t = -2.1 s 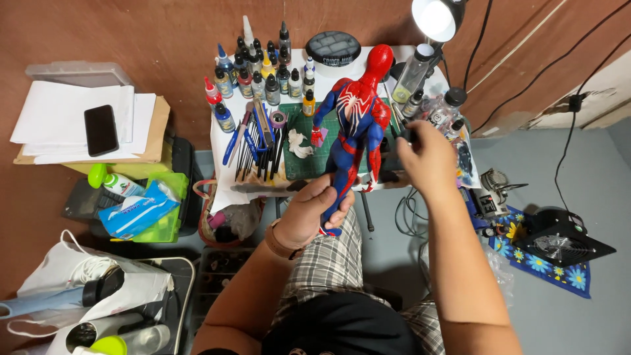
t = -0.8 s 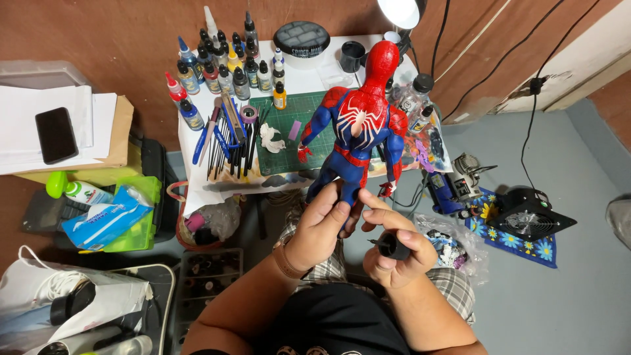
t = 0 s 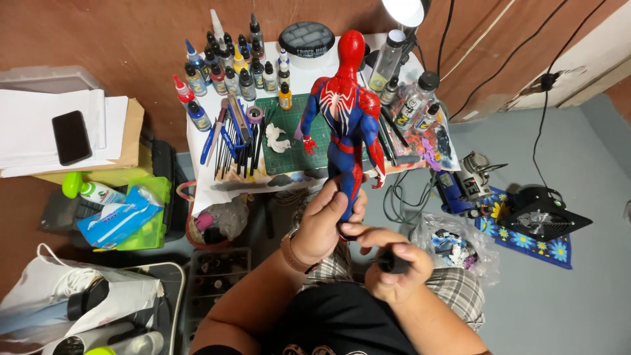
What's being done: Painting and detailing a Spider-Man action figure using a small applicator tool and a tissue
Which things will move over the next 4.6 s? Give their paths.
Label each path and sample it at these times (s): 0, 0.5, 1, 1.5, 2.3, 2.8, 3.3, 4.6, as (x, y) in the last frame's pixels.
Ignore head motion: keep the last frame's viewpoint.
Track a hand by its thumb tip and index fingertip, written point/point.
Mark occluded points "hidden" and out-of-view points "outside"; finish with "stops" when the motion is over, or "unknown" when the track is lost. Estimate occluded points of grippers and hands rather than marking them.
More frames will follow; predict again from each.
Spider-Man action figure: (345, 136) (338, 139) (334, 152) (335, 157) stops
black cap with applicator brush: (391, 260) (409, 249) (388, 228) (383, 221) stops
left hand: (342, 195)/(365, 181) (337, 193)/(360, 185) (350, 206)/(368, 186) (354, 209)/(367, 187) (357, 213)/(368, 194) stops
right hand: (391, 281)/(397, 249) (406, 264)/(415, 239) (370, 231)/(398, 219) (366, 221)/(393, 214) stops

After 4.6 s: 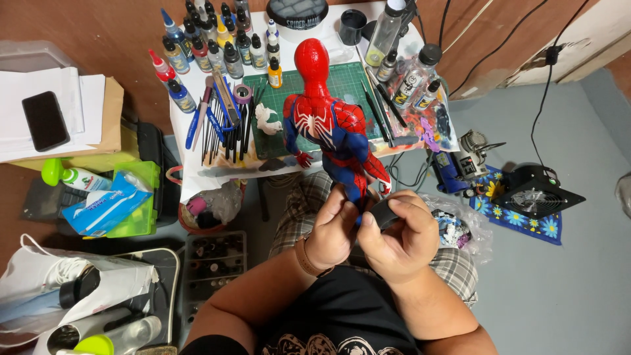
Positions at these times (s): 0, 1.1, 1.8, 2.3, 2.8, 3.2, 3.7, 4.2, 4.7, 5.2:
Spider-Man action figure: (334, 143) (339, 137) (342, 134) (343, 132) (347, 134) stops
black cap with applicator brush: (383, 212) (387, 217) (384, 207) (386, 207) (388, 216) (391, 221) (391, 217) (390, 217) (389, 218) (393, 212)

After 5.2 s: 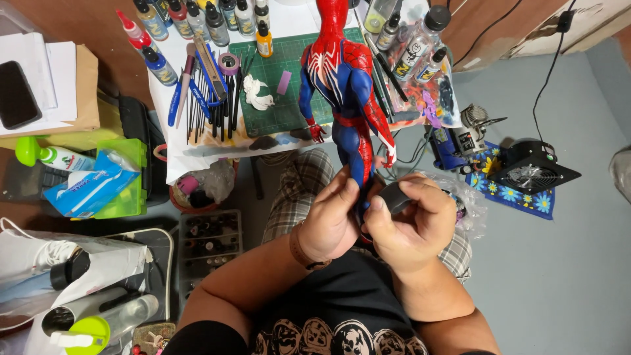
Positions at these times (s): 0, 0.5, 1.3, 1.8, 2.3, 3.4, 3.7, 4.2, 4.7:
left hand: (352, 178)/(374, 162) (353, 172)/(375, 166) (355, 175)/(375, 171) (355, 173)/(373, 176) (357, 176)/(371, 177) (356, 174)/(374, 174) (357, 177)/(377, 172) (356, 181)/(382, 163) (356, 184)/(382, 166)

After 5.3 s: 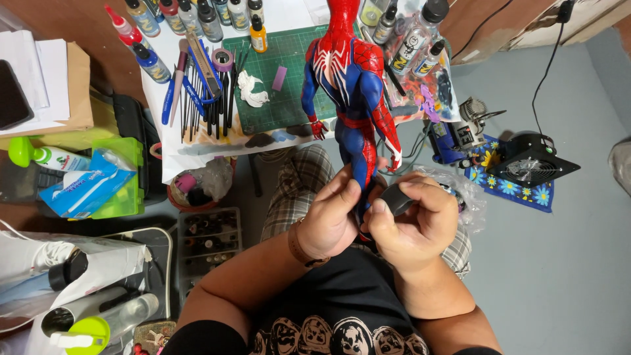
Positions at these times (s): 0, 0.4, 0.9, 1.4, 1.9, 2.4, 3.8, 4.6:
Spider-Man action figure: (352, 113) (352, 114) (352, 113) (352, 113) (353, 113) (353, 113) (354, 114) (324, 106)
black cap with applicator brush: (395, 198) (395, 199) (397, 200) (399, 199) (399, 200) (398, 201) (396, 204) (425, 195)
left hand: (355, 181)/(380, 163) (355, 181)/(379, 163) (355, 183)/(381, 164) (355, 182)/(381, 166) (355, 183)/(381, 167) (355, 182)/(382, 165) (357, 184)/(385, 166) (331, 166)/(356, 161)
right hand: (373, 198)/(402, 189) (373, 200)/(402, 191) (376, 202)/(404, 190) (377, 198)/(406, 189) (377, 200)/(407, 191) (375, 201)/(403, 191) (376, 206)/(402, 194) (408, 198)/(434, 181)

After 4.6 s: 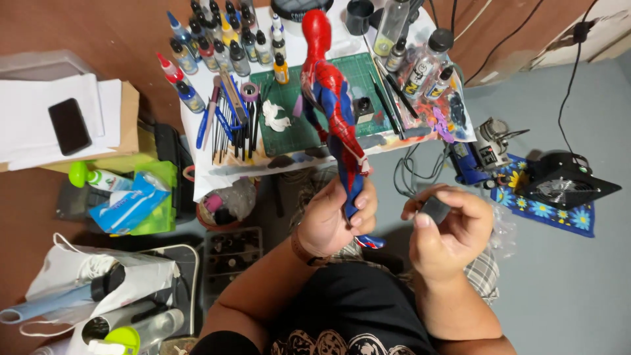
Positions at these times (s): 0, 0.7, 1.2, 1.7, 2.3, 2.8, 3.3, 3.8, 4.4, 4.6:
Spider-Man action figure: (336, 130) (268, 95) (262, 84) (262, 86) (294, 111) (318, 116) stops
black cap with applicator brush: (434, 210) (375, 94) (369, 97) (375, 95) (399, 192) (385, 202) (378, 203) stops
left hand: (344, 183)/(367, 179) (299, 147)/(307, 147) (291, 136)/(307, 131) (291, 135)/(304, 135) (327, 165)/(345, 160) (346, 173)/(362, 151) stops
right hand: (417, 213)/(443, 197) (365, 101)/(370, 86) (363, 106)/(364, 91) (367, 104)/(373, 88) (380, 197)/(402, 173) (363, 207)/(389, 184) (359, 208)/(383, 189) stops

